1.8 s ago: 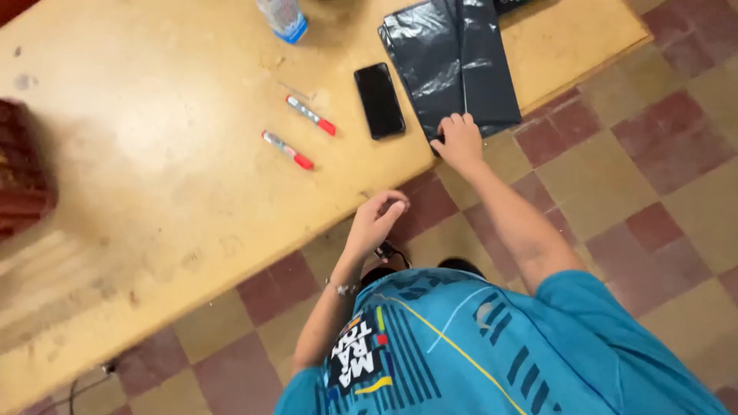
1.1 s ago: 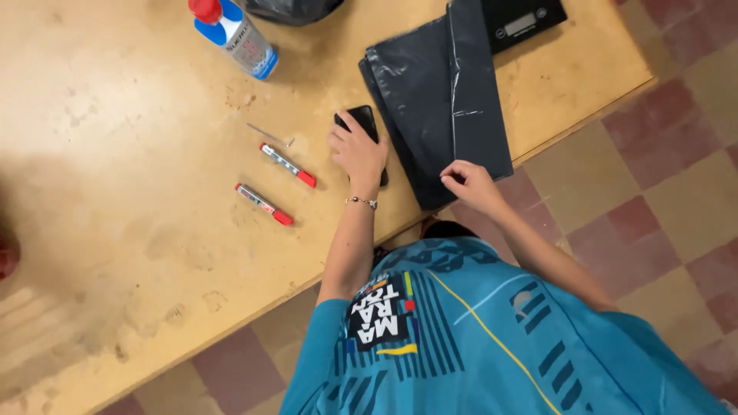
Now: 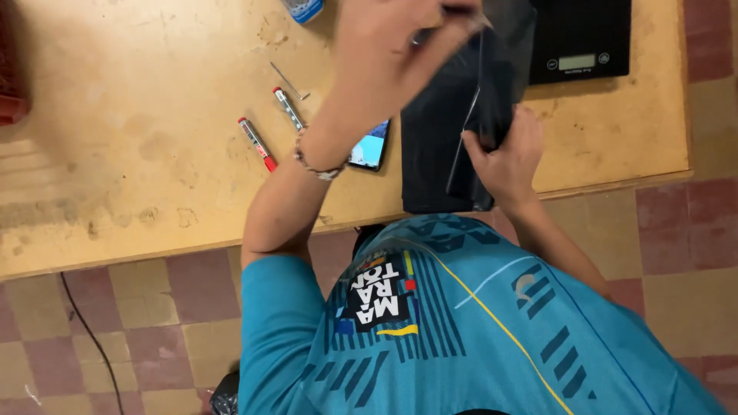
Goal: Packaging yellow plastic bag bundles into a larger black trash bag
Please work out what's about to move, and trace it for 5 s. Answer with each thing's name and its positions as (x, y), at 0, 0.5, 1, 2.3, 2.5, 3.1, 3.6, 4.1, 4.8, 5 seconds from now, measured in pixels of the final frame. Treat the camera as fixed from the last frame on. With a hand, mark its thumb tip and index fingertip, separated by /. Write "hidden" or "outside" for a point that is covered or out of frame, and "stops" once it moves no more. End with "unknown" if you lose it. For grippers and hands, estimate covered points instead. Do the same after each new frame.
black plastic bag: (496, 75) (285, 102) (74, 208) (135, 190) (138, 189) (134, 191) (147, 188) (154, 184) (159, 190) (152, 188)
stack of folded black bags: (436, 138) (436, 138) (429, 95) (449, 98) stops
black smartphone: (369, 144) (369, 144) (369, 144) (346, 120) (340, 122) (345, 127) (372, 125) (363, 131) stops
left hand: (476, 20)/(466, 17) (301, 225)/(256, 172) outside (114, 224)/(100, 225) (116, 224)/(108, 224) (107, 225)/(100, 226) (111, 230)/(103, 232) (120, 224)/(111, 231) stops
right hand: (467, 130)/(504, 112) (448, 130)/(450, 120) (401, 149)/(411, 117) (346, 152)/(359, 102) (339, 147)/(357, 105) (350, 144)/(374, 101) (407, 124)/(408, 111) (386, 170)/(395, 152) (383, 178)/(383, 162) (378, 177)/(381, 163)

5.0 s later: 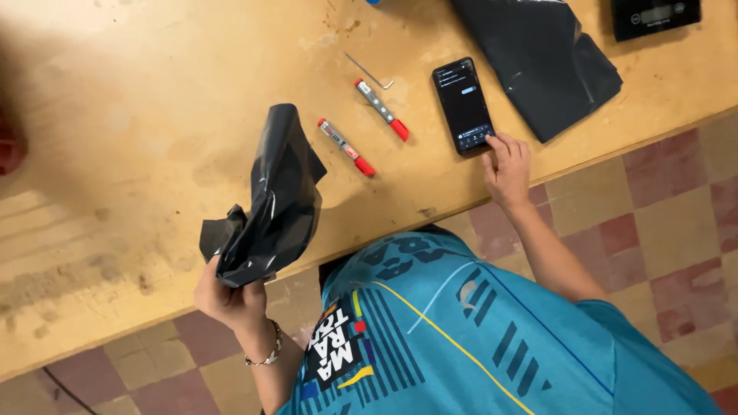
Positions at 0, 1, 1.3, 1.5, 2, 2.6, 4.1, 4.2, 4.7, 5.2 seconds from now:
black plastic bag: (271, 207) (113, 293) (175, 230) (163, 239) (141, 250) (119, 251) (28, 270) (89, 211) (115, 290) (139, 257)
left hand: (246, 259)/(239, 268) (30, 312)/(67, 297) (103, 230)/(112, 235) (125, 225)/(131, 233) (59, 225)/(26, 228) (161, 249)/(163, 245) outside (37, 336)/(20, 319) (59, 337)/(80, 301) outside
right hand: (483, 153)/(486, 137) (185, 279)/(183, 230) (229, 185)/(232, 147) (179, 256)/(174, 197) (194, 231)/(189, 223) (200, 241)/(200, 231) (195, 268)/(233, 237) (198, 289)/(232, 245) (173, 254)/(169, 235) (259, 118)/(246, 121)

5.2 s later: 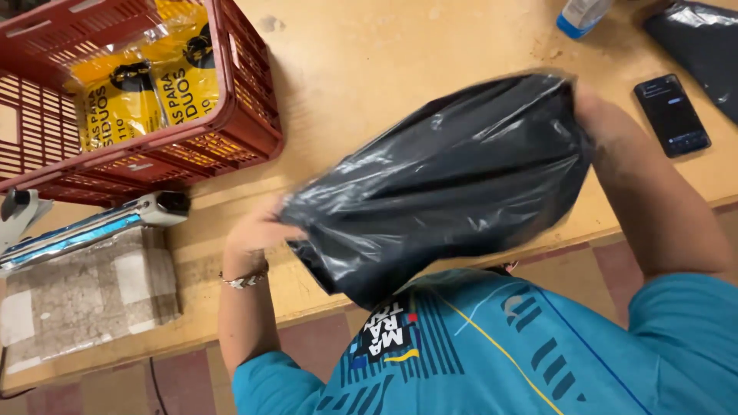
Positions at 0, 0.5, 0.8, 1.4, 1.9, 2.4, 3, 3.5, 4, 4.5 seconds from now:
black plastic bag: (438, 184) (424, 184) (402, 209) (417, 189) (412, 172) (400, 169) (424, 126) stops
left hand: (309, 234)/(326, 212) (265, 178)/(273, 175) (192, 225)/(256, 259) (390, 214)/(393, 214) (379, 224)/(361, 184) (415, 232)/(417, 197) (429, 183)/(434, 153) (464, 213)/(462, 188) (478, 214)/(479, 196) (485, 211)/(487, 195)
right hand: (551, 78)/(528, 87) (547, 144)/(510, 137) (506, 153)/(538, 166) (447, 188)/(449, 187) (435, 189)/(447, 164) (494, 193)/(497, 191) (677, 157)/(706, 145) (671, 158)/(699, 142) stops

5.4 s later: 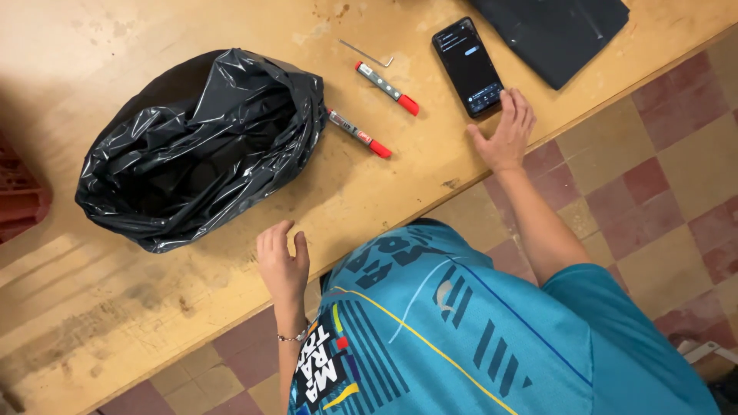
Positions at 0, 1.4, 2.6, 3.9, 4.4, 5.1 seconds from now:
bunch of yellow bag packs: outside outside outside outside outside (175, 340)
left hand: (297, 234)/(293, 222) (285, 243)/(281, 235) outside outside unknown
right hand: (466, 125)/(501, 91) (455, 101)/(469, 76) outside outside (207, 248)/(216, 230) (128, 286)/(121, 275)

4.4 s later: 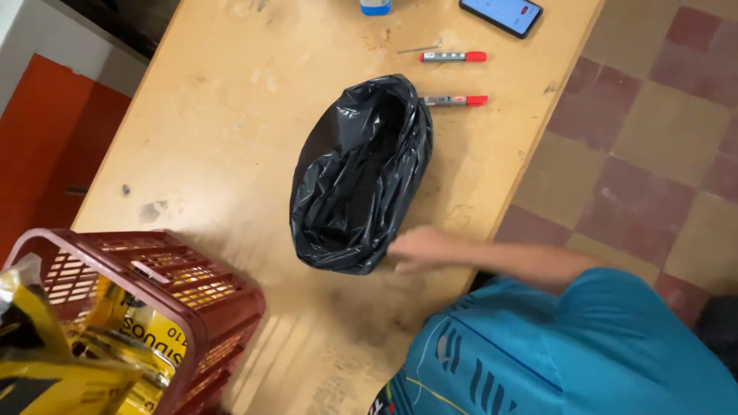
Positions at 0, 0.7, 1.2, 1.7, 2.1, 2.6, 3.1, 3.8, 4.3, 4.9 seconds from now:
bunch of yellow bag packs: (206, 311) (452, 299) (457, 198) (433, 202) (449, 184) (450, 178) (448, 205) (419, 215) stops
right hand: (394, 271)/(390, 256) (395, 277)/(372, 290) (476, 120)/(456, 132) (461, 154)/(458, 129) (514, 143)/(503, 139) (498, 145)/(494, 134) (482, 165)/(479, 145) (432, 167)/(446, 164) (197, 339)/(169, 330) (64, 347)/(88, 316)

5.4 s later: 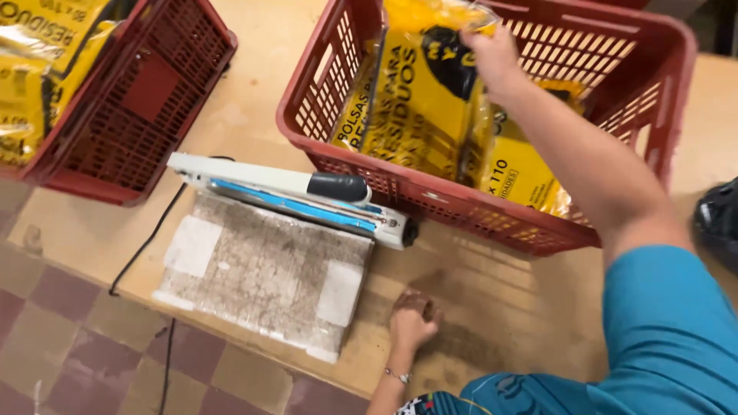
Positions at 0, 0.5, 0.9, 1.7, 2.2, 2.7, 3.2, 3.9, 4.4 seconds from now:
bunch of yellow bag packs: (427, 92) outside (539, 398) (542, 390) outside outside outside outside outside
left hand: (440, 308)/(431, 311) (518, 328)/(542, 289) (469, 376)/(450, 350) (479, 380)/(458, 368) outside outside outside outside outside
right hand: (462, 35)/(461, 25) outside (608, 377)/(608, 391) outside/(559, 391) outside/(584, 382) outside outside outside outside

